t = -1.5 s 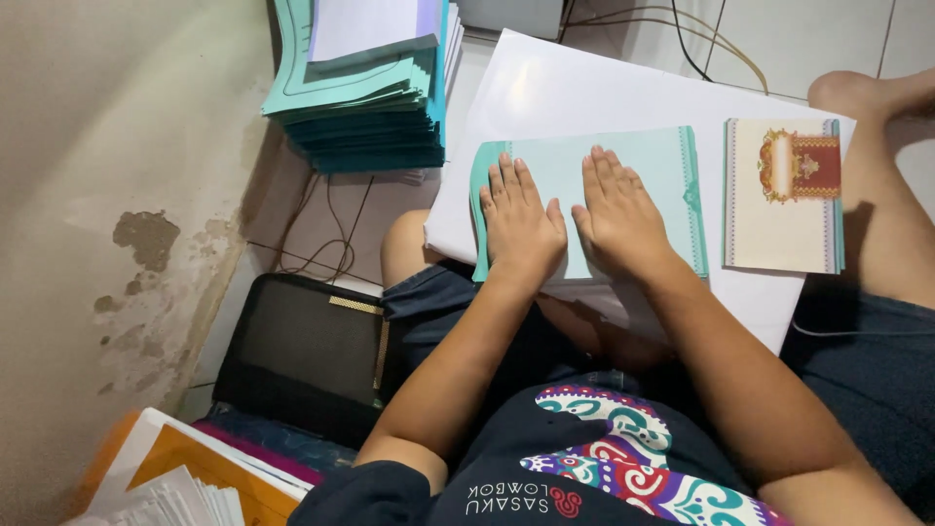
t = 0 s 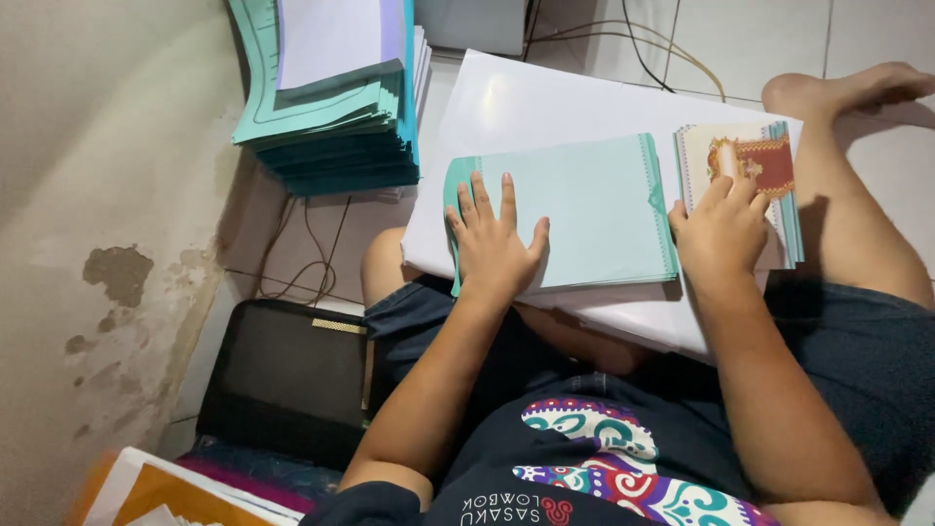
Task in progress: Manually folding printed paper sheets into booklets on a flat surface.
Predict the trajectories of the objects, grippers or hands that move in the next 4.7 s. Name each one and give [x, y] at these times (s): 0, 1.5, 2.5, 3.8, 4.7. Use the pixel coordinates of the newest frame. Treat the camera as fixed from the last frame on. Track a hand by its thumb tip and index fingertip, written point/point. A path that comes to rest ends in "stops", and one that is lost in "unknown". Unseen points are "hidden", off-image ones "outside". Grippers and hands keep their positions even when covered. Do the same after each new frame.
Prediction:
cream and teal invitation card: [735, 190] [566, 186] [560, 207] stops
left hand: [543, 221]/[502, 177] [479, 206]/[462, 191] [489, 223]/[465, 220] [521, 197]/[486, 165] [572, 228]/[533, 178]
right hand: [679, 202]/[725, 187] [645, 198]/[652, 201] [609, 209]/[659, 155] [554, 221]/[562, 178] [677, 215]/[724, 172]

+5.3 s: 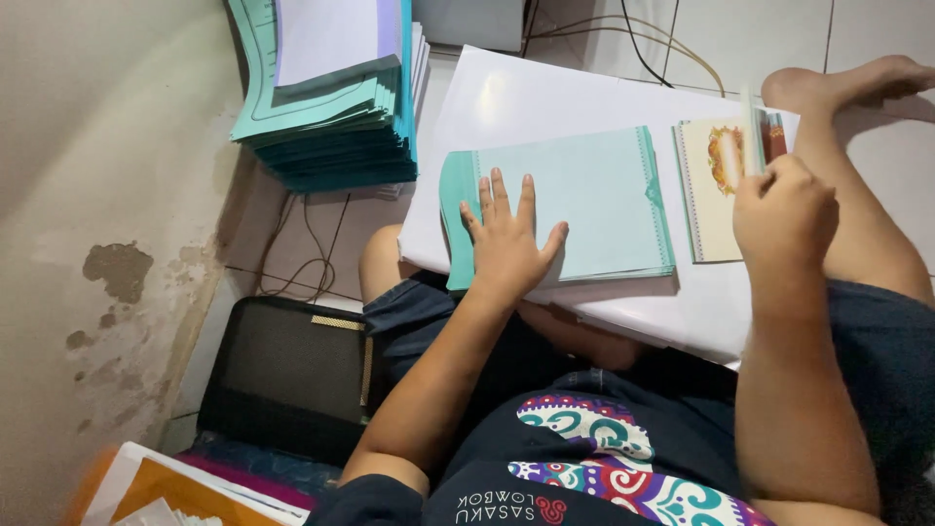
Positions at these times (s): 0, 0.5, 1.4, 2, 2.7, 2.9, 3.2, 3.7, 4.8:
cream and teal invitation card: [752, 139] [561, 186] [561, 201] [558, 206] [556, 221] [556, 216] [554, 212] hidden hidden
stack of unfolded teal cards: [576, 276] [576, 276] [576, 276] [576, 276] [576, 276] [576, 276] [576, 276] [539, 222] [584, 187]
left hand: [563, 226]/[526, 179] [518, 212]/[545, 208] [488, 220]/[467, 200] [486, 225]/[461, 198] [534, 223]/[503, 187] [529, 183]/[489, 157] [530, 205]/[501, 169] [476, 210]/[429, 187] [500, 212]/[466, 163]
right hand: [763, 178]/[766, 185] [588, 208]/[622, 172] [629, 206]/[640, 194] [548, 213]/[554, 171] [543, 197]/[551, 155] [552, 231]/[559, 185] [541, 198]/[549, 155] [603, 205]/[651, 169] [690, 213]/[801, 157]

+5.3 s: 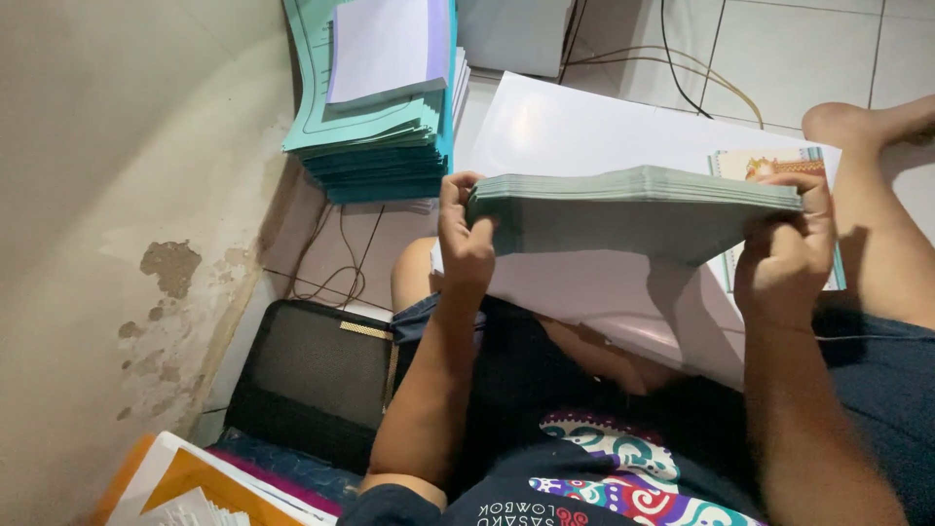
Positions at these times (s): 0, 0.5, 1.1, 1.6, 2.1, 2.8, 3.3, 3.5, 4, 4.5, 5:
stack of unfolded teal cards: [631, 209] [630, 218] [635, 218] [589, 232] stops
cream and teal invitation card: [771, 167] [771, 167] [771, 167] [771, 167] [771, 167] [774, 216] [767, 220] [763, 225] [760, 219] [778, 214] [625, 217]
left hand: [486, 224]/[486, 183] [515, 224]/[497, 190] [513, 225]/[501, 197] [494, 211]/[482, 201] [604, 260]/[567, 204] [588, 251]/[558, 201] [586, 251]/[557, 201] [586, 252]/[557, 202] [584, 250]/[555, 201] [583, 251]/[554, 202] [571, 233]/[591, 221]
right hand: [757, 218]/[751, 196] [781, 216]/[806, 181] [734, 224]/[868, 158] [667, 223]/[675, 213] [666, 227]/[697, 213] [710, 246]/[768, 203] [751, 232]/[758, 240] [697, 241]/[753, 173] [701, 261]/[741, 234] [749, 245]/[758, 243] [685, 220]/[679, 247]

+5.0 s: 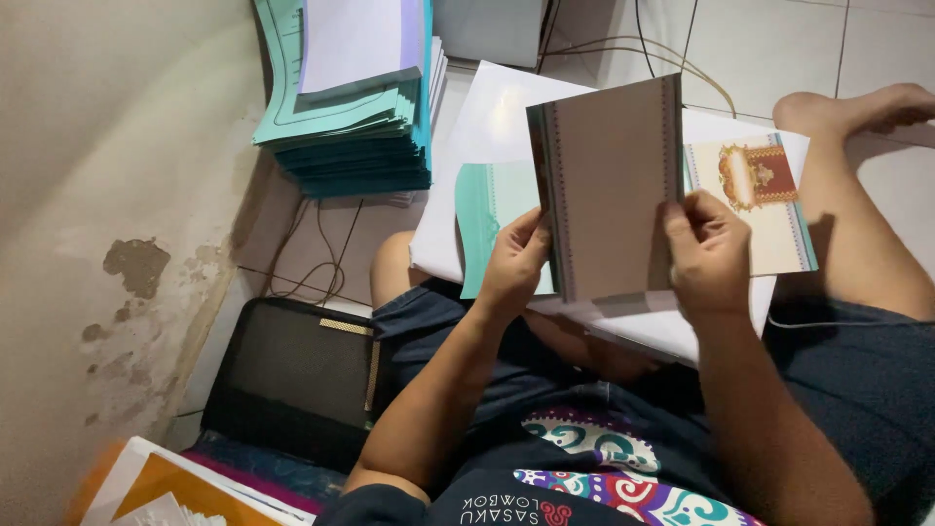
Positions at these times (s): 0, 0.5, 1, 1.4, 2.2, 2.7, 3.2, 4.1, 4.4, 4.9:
cream and teal invitation card: [609, 190] [561, 195] [580, 208] [577, 210] [575, 217] [564, 219] [577, 212] stops
cream and teal invitation card: [751, 203] [751, 203] [751, 203] [751, 203] [751, 203] [751, 203] [751, 203] [766, 185] [763, 153] [589, 198]
left hand: [557, 216]/[576, 204] [519, 207]/[527, 195] [506, 225]/[486, 219] [506, 229]/[485, 215] [507, 237]/[481, 217] [533, 219]/[504, 181] [542, 183]/[502, 156] [565, 232]/[548, 188] [567, 231]/[548, 187] [545, 216]/[573, 209]
right hand: [669, 201]/[664, 228] [595, 242]/[601, 230] [647, 225]/[657, 215] [648, 228]/[661, 216] [552, 237]/[569, 190] [554, 226]/[565, 180] [572, 247]/[579, 200] [694, 217]/[723, 204] [768, 195]/[774, 200] [675, 206]/[664, 214]

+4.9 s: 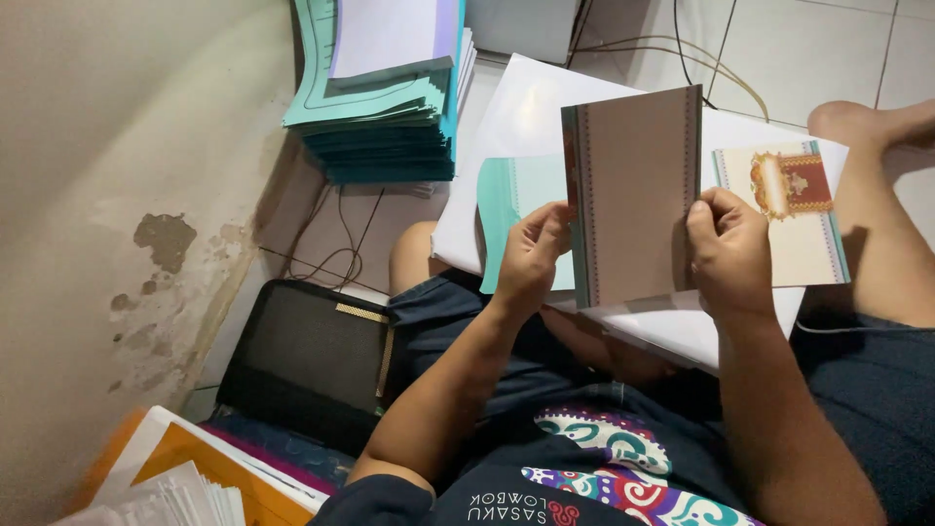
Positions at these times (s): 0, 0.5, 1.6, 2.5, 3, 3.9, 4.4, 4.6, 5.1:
cream and teal invitation card: [633, 197] [633, 208] [594, 205] [597, 214] [588, 217] [593, 211] stops
cream and teal invitation card: [783, 213] [783, 213] [783, 213] [783, 213] [783, 213] [783, 213] [788, 193] [787, 197] [772, 203]
left hand: [564, 216]/[592, 209] [595, 214]/[610, 208] [513, 226]/[482, 197] [588, 240]/[574, 207] [564, 224]/[535, 183] [598, 221]/[554, 174] stops
right hand: [696, 210]/[685, 218] [670, 240]/[612, 208] [662, 219]/[687, 215] [584, 229]/[585, 181] [582, 212]/[592, 169] [598, 223]/[602, 180] [717, 237]/[761, 211] [745, 234]/[784, 205] [751, 236]/[842, 227]

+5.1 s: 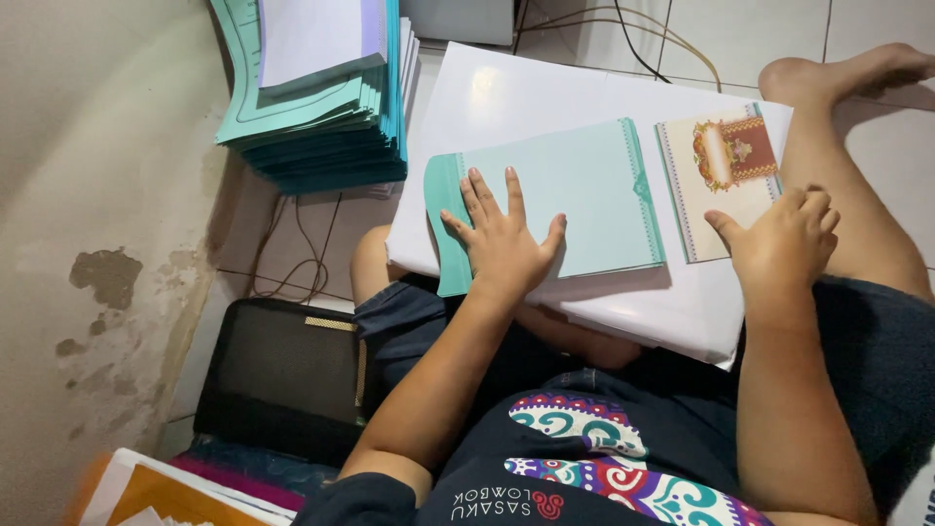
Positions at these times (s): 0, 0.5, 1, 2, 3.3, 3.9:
cream and teal invitation card: [723, 183] [605, 206] [558, 208] [556, 211] [548, 211] [545, 216]
left hand: [559, 217]/[507, 172] [537, 189]/[545, 221] [488, 209]/[479, 211] [448, 254]/[421, 186] [542, 230]/[494, 185] [526, 219]/[494, 175]
right hand: [711, 215]/[797, 198] [560, 258]/[551, 240] [549, 240]/[555, 200] [542, 229]/[543, 181] [540, 193]/[542, 150] [555, 216]/[555, 176]

